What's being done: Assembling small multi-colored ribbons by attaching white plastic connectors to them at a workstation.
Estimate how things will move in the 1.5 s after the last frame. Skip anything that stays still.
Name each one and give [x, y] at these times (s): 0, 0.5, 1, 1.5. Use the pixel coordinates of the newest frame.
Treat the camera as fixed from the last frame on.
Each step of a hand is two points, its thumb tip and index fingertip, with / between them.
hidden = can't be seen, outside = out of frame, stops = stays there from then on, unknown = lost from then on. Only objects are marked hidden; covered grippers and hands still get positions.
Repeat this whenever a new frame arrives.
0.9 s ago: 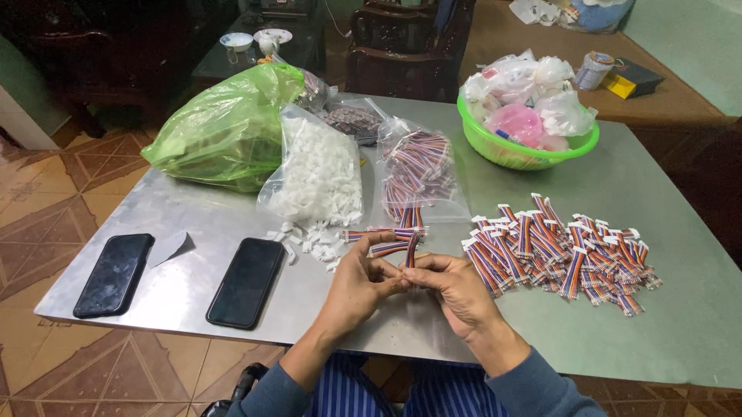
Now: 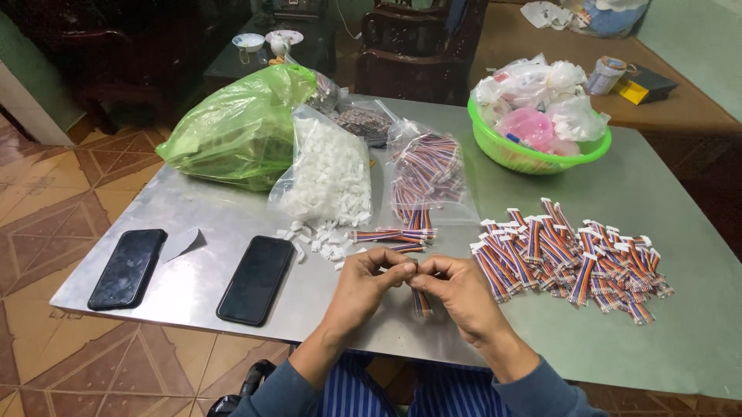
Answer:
multi-colored ribbon cable: [420, 294] [431, 302] [423, 280] [415, 261]
left hand: [420, 266]/[415, 264] [420, 271]/[411, 276] [408, 255]/[404, 268] [370, 240]/[368, 240]
right hand: [397, 283]/[404, 284] [411, 287]/[421, 295] [407, 270]/[403, 273] [411, 262]/[414, 269]

